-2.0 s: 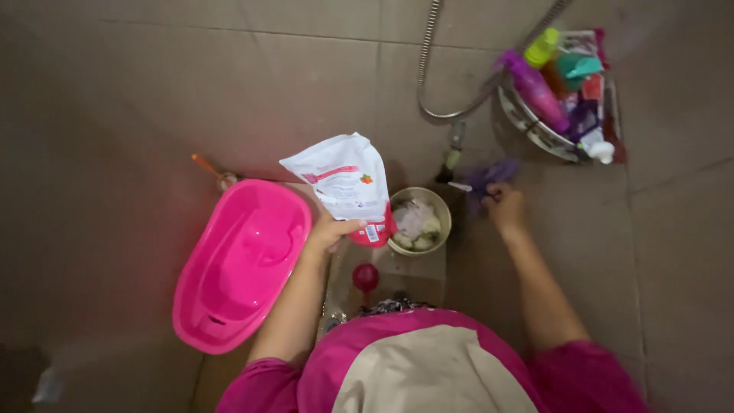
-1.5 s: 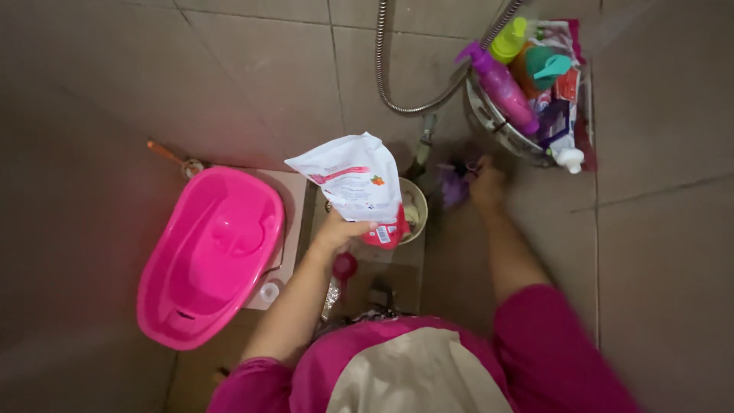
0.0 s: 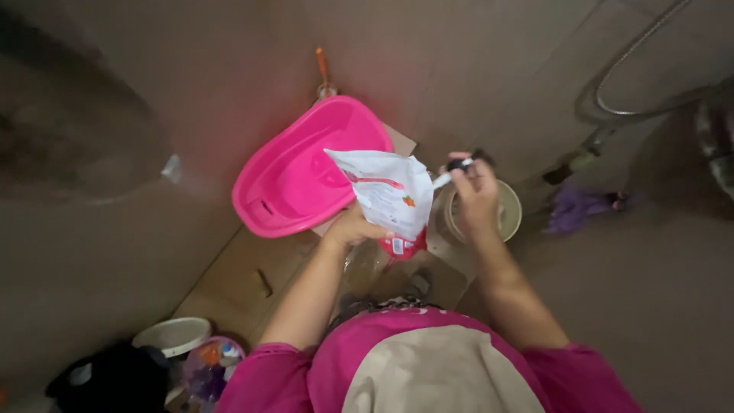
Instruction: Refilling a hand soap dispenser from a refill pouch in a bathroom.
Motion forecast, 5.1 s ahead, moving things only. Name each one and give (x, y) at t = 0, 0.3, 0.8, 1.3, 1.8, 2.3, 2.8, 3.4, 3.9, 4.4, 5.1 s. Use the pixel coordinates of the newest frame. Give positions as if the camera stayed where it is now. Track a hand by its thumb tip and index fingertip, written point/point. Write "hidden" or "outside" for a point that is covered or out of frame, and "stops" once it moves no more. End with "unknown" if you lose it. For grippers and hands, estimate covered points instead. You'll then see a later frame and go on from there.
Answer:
Biore soap refill pouch: (390, 197) (350, 197) (366, 277) (327, 259) (385, 212) (390, 204) (351, 192) (260, 100) (275, 109) (451, 114) (680, 110)
black dispenser pump with white tube: (459, 168) (359, 184) (192, 262) (239, 246) (347, 199) (350, 182) (296, 165) (245, 147) outside hidden outside
clear dispenser bottle with white label: (340, 224) (340, 224) (340, 224) (340, 224) (340, 224) (347, 226) (353, 249) (308, 195) (315, 189) (378, 180) (459, 162)
left hand: (388, 236)/(402, 192) (340, 241)/(356, 200) (349, 292)/(381, 277) (343, 229)/(367, 231) (341, 246)/(326, 239) (332, 223)/(311, 211) (317, 247)/(309, 223) (174, 212)/(226, 150) (173, 223)/(249, 151) (293, 163)/(400, 130) (462, 105)/(578, 85)
right hand: (453, 172)/(456, 158) (395, 192)/(393, 182) (336, 257)/(332, 259) (355, 249)/(354, 244) (404, 204)/(403, 201) (408, 198)/(405, 196) (368, 183)/(369, 178) (285, 65)/(279, 64) (309, 113)/(312, 74) (479, 190)/(533, 106) outside

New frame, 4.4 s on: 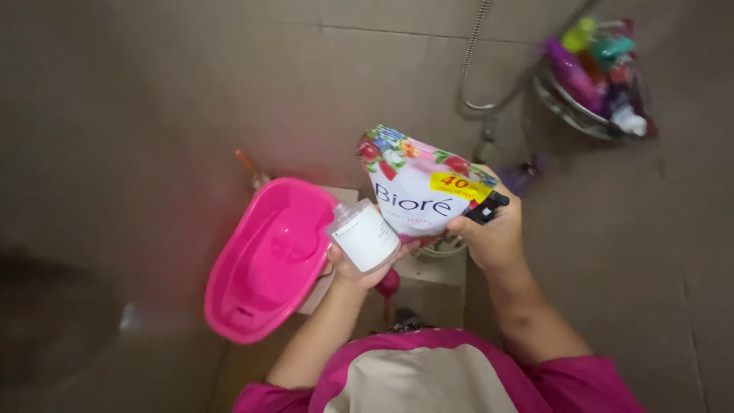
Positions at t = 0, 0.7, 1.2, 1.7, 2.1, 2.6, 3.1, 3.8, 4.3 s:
Biore soap refill pouch: (420, 189) (526, 144) (586, 153) (649, 148) (612, 144) (616, 144) (630, 154) (629, 151) (660, 169)
black dispenser pump with white tube: (487, 208) (707, 26) outside stops
clear dispenser bottle with white label: (364, 235) (460, 167) (508, 158) (511, 155) (524, 168) (538, 176) (548, 187) (557, 199) (548, 149)
left hand: (330, 247)/(383, 200) (420, 178)/(474, 143) (473, 169)/(516, 144) (493, 171)/(515, 126) (509, 193)/(538, 134) (524, 202)/(552, 153) (529, 215)/(557, 155) (538, 227)/(568, 163) (545, 190)/(548, 133)
right hand: (451, 223)/(457, 170) (668, 49)/(700, 22) (527, 203)/(539, 168) (598, 188)/(601, 155) (581, 182)/(584, 155) (612, 163)/(607, 151) (649, 164)/(631, 157) (682, 138)/(666, 135) (696, 135)/(709, 147)

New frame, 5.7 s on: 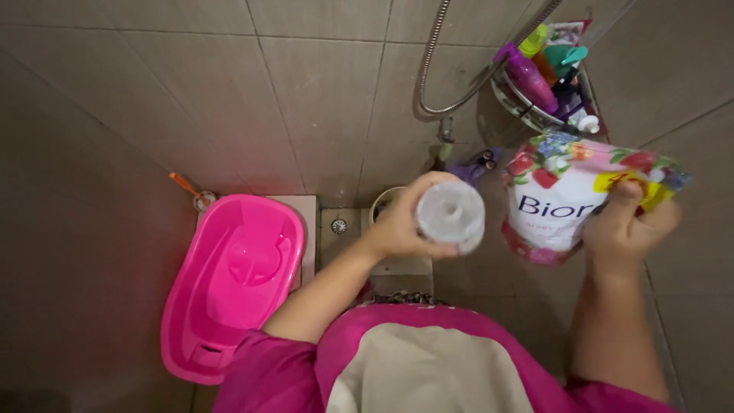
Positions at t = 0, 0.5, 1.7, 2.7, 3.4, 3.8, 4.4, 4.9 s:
Biore soap refill pouch: (568, 197) (543, 235) (618, 241) (578, 202) (305, 259) (152, 360) outside outside
clear dispenser bottle with white label: (451, 216) (468, 248) (663, 43) (622, 57) hidden hidden hidden hidden
left hand: (453, 253)/(456, 187) (436, 281)/(489, 192) (639, 79)/(647, 12) (530, 245)/(551, 189) (335, 300)/(324, 247) (212, 375)/(169, 344) outside outside
right hand: (625, 189)/(606, 190) (588, 219)/(567, 220) (679, 243)/(654, 241) (650, 191)/(618, 194) (355, 231)/(316, 191) (192, 265)/(175, 247) outside outside

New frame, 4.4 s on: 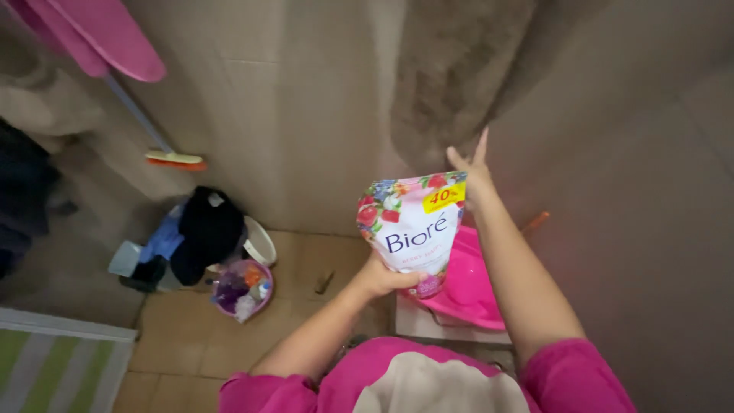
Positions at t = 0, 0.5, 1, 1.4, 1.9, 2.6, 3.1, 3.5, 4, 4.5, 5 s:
Biore soap refill pouch: (414, 232) (430, 196) (443, 186) (427, 181) (527, 181) (544, 180) (554, 152) (559, 171) (553, 182) (547, 228) (569, 287)
brown towel: (456, 80) (608, 115) (729, 205) (668, 223) (642, 189) (643, 154) (640, 146) (661, 148) (651, 156) (572, 81) (572, 81)
left hand: (421, 278)/(424, 236) (435, 248)/(438, 201) (454, 247)/(464, 207) (439, 250)/(451, 207) (500, 254)/(506, 201) (457, 191)/(463, 168) (465, 227)/(452, 181) (463, 224)/(459, 190) (457, 224)/(463, 195) (455, 242)/(459, 208) (475, 256)/(455, 183)
right hand: (450, 150)/(486, 131) (555, 171)/(553, 155) (613, 278)/(624, 247) (587, 273)/(598, 244) (531, 293)/(543, 262) (561, 323)/(573, 288) (558, 317)/(567, 282) (576, 219)/(587, 184) (608, 238)/(615, 214) (641, 300)/outside (618, 301)/(627, 299)

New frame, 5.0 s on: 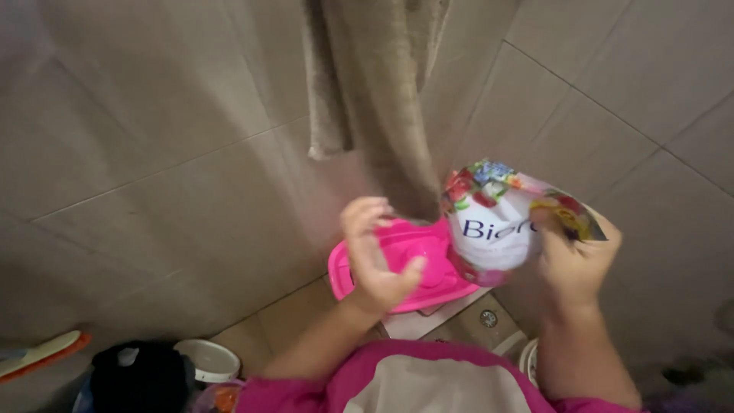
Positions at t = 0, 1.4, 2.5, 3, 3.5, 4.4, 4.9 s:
Biore soap refill pouch: (505, 224) outside outside outside outside outside outside
left hand: (423, 248)/(369, 196) outside outside outside outside outside outside
right hand: (543, 213)/(548, 207) outside outside outside outside outside outside

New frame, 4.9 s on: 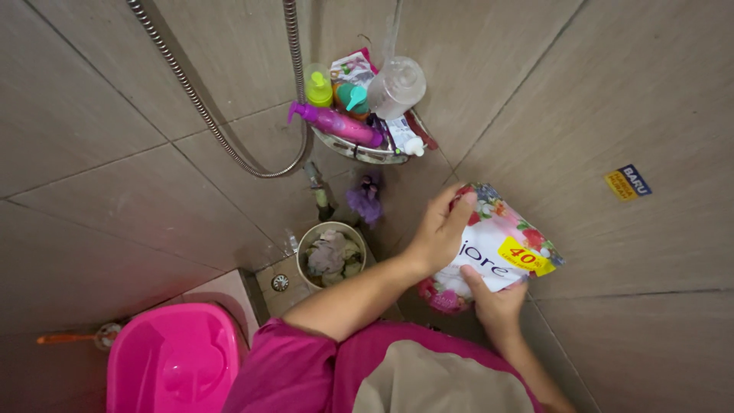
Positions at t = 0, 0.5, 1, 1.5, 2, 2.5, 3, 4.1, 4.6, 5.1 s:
Biore soap refill pouch: (487, 247) (486, 220) (487, 200) (494, 199) (498, 195) (498, 196) (494, 207) (499, 216) (495, 215) (492, 218)
left hand: (471, 198)/(482, 201) (485, 219)/(463, 169) (480, 172)/(486, 156) (482, 168)/(497, 163) (477, 162)/(500, 162) (473, 159)/(508, 163) (450, 147)/(507, 147) (459, 155)/(499, 152) stops
right hand: (466, 271)/(477, 252) (478, 239)/(502, 213) (485, 202)/(510, 170) (486, 194)/(522, 162) (483, 190)/(519, 151) (480, 190)/(511, 150) (483, 198)/(512, 156) (490, 197)/(512, 167) (487, 191)/(499, 168) (490, 192)/(503, 176)

